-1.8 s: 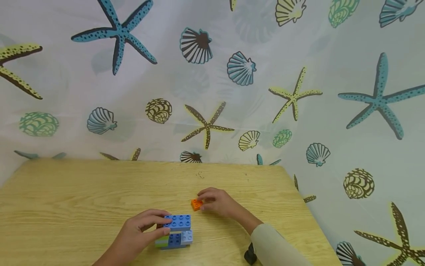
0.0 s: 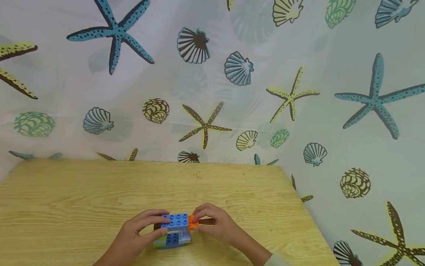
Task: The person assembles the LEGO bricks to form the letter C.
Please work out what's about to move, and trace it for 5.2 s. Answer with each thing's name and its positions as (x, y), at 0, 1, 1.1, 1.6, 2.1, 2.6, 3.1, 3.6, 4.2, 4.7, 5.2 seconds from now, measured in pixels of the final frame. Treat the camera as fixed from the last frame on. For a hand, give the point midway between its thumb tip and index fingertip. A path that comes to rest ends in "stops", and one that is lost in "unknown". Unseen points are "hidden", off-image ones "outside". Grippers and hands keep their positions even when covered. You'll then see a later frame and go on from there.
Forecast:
left hand: (164, 216) (164, 215) (164, 215) (164, 216) (164, 216) (164, 217) (164, 216) (165, 214) (154, 219) (154, 218) (155, 214)
right hand: (185, 215) (181, 219) (181, 219) (181, 217) (180, 216) (180, 216) (181, 215) (183, 213) (183, 218) (182, 215) (181, 208)

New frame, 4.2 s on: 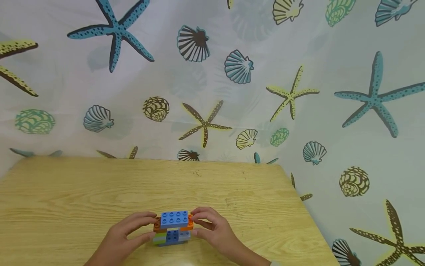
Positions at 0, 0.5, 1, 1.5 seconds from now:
small orange LEGO brick: (189, 225) (189, 223) (187, 218) (187, 216)
left hand: (153, 217) (154, 216) (155, 212) (157, 208)
right hand: (183, 216) (181, 213) (180, 206) (180, 204)

